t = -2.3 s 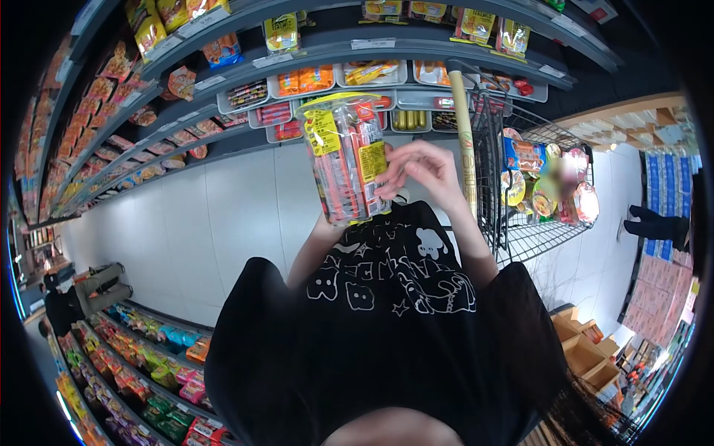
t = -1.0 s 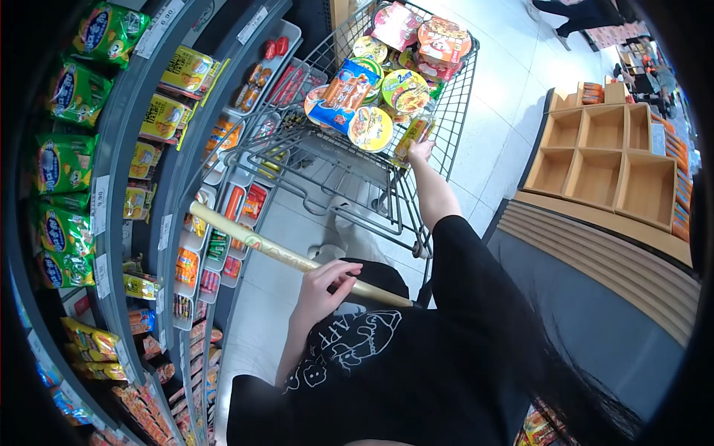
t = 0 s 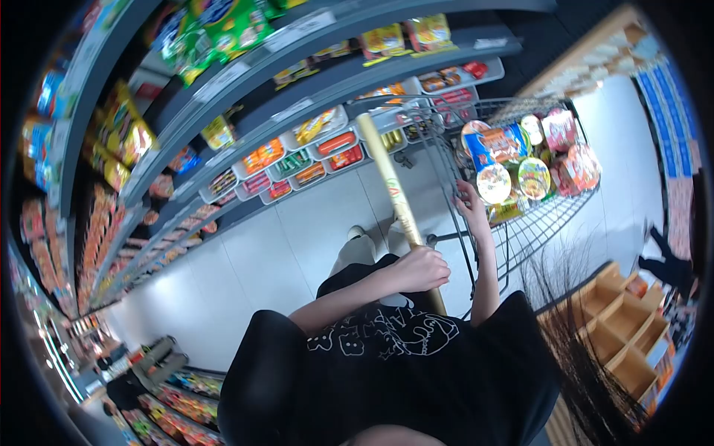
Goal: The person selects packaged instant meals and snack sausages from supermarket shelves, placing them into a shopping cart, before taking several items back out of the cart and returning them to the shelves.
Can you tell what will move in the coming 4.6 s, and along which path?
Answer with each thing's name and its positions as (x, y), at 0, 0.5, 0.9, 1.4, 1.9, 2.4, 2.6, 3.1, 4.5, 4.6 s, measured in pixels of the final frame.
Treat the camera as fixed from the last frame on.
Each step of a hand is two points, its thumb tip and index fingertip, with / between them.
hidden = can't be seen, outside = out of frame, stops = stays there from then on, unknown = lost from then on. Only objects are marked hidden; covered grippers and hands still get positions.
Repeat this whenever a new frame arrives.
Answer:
wire shopping cart with gold handle: (500, 187) (480, 192) (459, 210) (406, 234) (387, 238) (408, 224) (391, 226) stops
blue sausage pack: (184, 159) (184, 159) (184, 159) (184, 159) (184, 159) (184, 159) (184, 159) (193, 172) (171, 264) (173, 259)
left hand: (443, 282)/(442, 277) (424, 309)/(432, 298) (406, 314)/(408, 302) (341, 331)/(347, 324) (325, 335)/(329, 329) (257, 272)/(256, 261) (190, 199)/(180, 194) (185, 169)/(184, 160) (167, 275)/(169, 265) (169, 271)/(172, 261)
right hand: (453, 197)/(458, 181) (475, 189)/(470, 188) (454, 203)/(450, 199) (407, 221)/(406, 218) (386, 230)/(386, 226) (377, 241)/(379, 233) (339, 265)/(343, 254) (213, 237)/(208, 228) (175, 272)/(178, 253) (177, 267)/(180, 248)

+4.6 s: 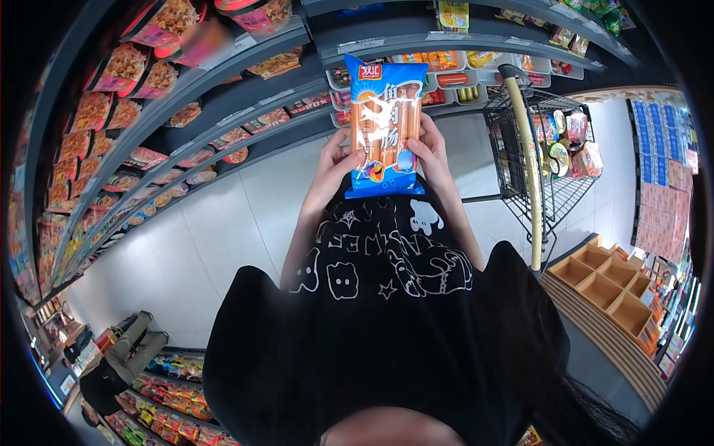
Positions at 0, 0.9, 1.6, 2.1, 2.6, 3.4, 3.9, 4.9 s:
blue sausage pack: (386, 127) (444, 130) (447, 146) (462, 139) (581, 178) (526, 112) (507, 121) (497, 138)
left hand: (364, 151)/(363, 135) (424, 181)/(436, 168) (427, 163)/(437, 140) (489, 162)/(481, 117) (569, 187)/(572, 180) (562, 199)/(561, 192) (559, 201)/(561, 194) (524, 258)/(530, 242)
right hand: (408, 140)/(407, 112) (445, 127)/(413, 108) (455, 137)/(424, 120) (515, 164)/(522, 139) (602, 197)/(608, 189) (544, 110)/(555, 109) (522, 126)/(523, 132) (533, 191)/(539, 181)

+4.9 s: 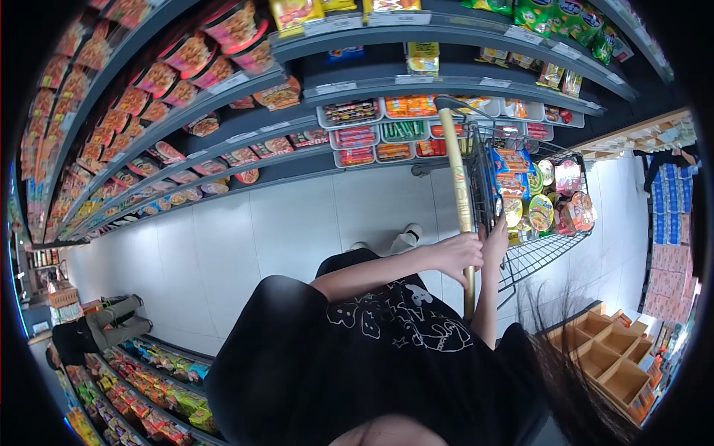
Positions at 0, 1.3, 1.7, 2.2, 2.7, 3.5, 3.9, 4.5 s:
wire shopping cart with gold handle: (524, 203) (477, 208) (479, 204) (493, 205) (510, 210) (536, 211) (543, 207) (559, 214)
left hand: (464, 287)/(471, 270) (377, 277)/(372, 275) (379, 273)/(376, 270) (409, 269)/(407, 266) (455, 279)/(450, 274) (513, 258)/(509, 255) (557, 206)/(558, 209) (540, 73)/(529, 60)
right hand: (488, 222)/(496, 213) (406, 239)/(415, 240) (412, 237)/(422, 239) (435, 233)/(444, 237) (470, 238)/(477, 242) (520, 226)/(526, 228) (535, 220)/(544, 218) (564, 225)/(571, 223)

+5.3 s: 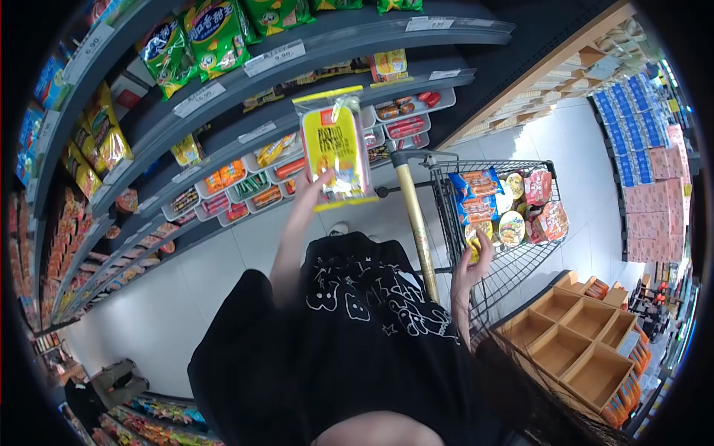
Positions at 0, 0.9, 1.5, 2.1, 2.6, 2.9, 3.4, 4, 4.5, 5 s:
yellow and clear sausage pack: (335, 149) (347, 211) (322, 241) (320, 244) (277, 251) (257, 260) (212, 301) (205, 302) (198, 300) (262, 274)
left hand: (332, 171)/(326, 162) (342, 240)/(342, 226) (328, 246)/(351, 235) (325, 247)/(346, 263) (283, 255)/(303, 263) (265, 263)/(280, 271) (207, 304)/(234, 314) (201, 309)/(228, 321) (197, 312)/(221, 323) (248, 272)/(254, 252)
right hand: (470, 245)/(475, 231) (367, 238)/(375, 199) (349, 276)/(333, 258) (351, 257)/(345, 248) (329, 237)/(318, 242) (315, 241)/(305, 239) (292, 267)/(286, 253) (265, 269)/(264, 253) (243, 283)/(238, 269) (253, 328)/(279, 279)

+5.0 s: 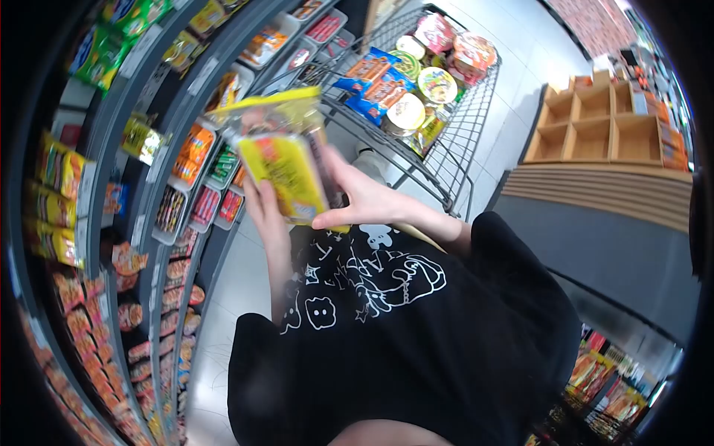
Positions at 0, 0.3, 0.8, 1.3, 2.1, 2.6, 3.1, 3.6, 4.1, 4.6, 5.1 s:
wire shopping cart with gold handle: (402, 117) (402, 117) (402, 117) (402, 117) (404, 120) (411, 154) (402, 179) (372, 227) (332, 282) (302, 319) (281, 346)
yellow and clear sausage pack: (284, 165) (428, 118) (438, 128) (429, 125) (427, 152) stops
left hand: (269, 181)/(264, 164) (383, 167)/(378, 132) (398, 188)/(403, 172) (403, 191)/(401, 182) (395, 183)/(390, 180) (378, 226)/(378, 221) (348, 266)/(349, 260) (323, 311)/(321, 305) (271, 353)/(270, 350) (247, 381)/(244, 379) (229, 414)/(218, 415)
right hand: (313, 223)/(305, 139) (427, 134)/(439, 118) (438, 131)/(449, 139) (422, 139)/(425, 142) (398, 182)/(406, 162) (392, 212)/(398, 200) (377, 248)/(377, 237) (350, 288)/(341, 276) (309, 330)/(299, 320) (280, 371)/(268, 358) (327, 345)/(328, 336)

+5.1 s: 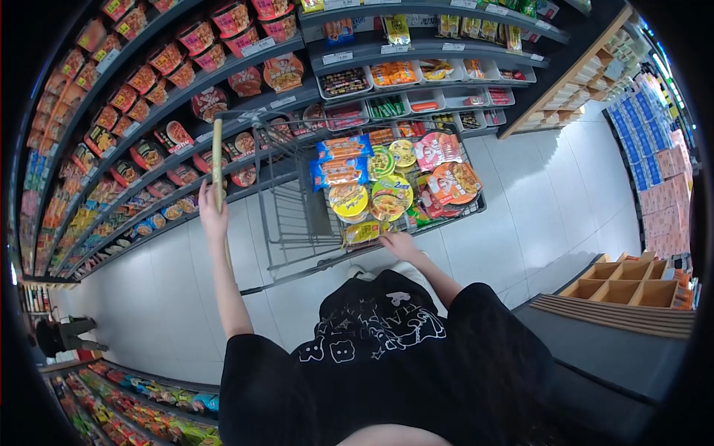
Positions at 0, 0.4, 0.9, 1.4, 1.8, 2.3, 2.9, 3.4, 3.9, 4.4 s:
wire shopping cart with gold handle: (357, 195) (312, 210) (264, 225) (229, 238) (203, 241) (203, 241) (179, 254) (189, 268) (189, 268) (183, 264)
orange instant noodle bowl: (453, 183) (453, 183) (453, 183) (296, 221) (269, 232) (276, 154) (289, 87) (297, 85) (276, 84) (276, 84)
pink instant noodle bowl: (437, 151) (437, 151) (437, 151) (437, 151) (437, 151) (437, 151) (437, 151) (228, 228) (227, 229) (223, 226)
left hand: (219, 200)/(214, 183) (180, 234)/(175, 222) (311, 260)/(303, 253) (264, 263)/(254, 269) (261, 241)/(255, 249) (235, 180)/(221, 178) (260, 219)/(253, 222) (231, 231)/(227, 236) (216, 236)/(214, 239) (219, 238)/(219, 247)
right hand: (381, 242)/(385, 239) (373, 249)/(376, 244) (312, 264)/(313, 256) (309, 208)/(305, 203) (270, 230)/(266, 207) (285, 142)/(283, 142) (300, 86)/(300, 80) (308, 85)/(326, 71) (201, 195)/(192, 189) (224, 194)/(218, 187)

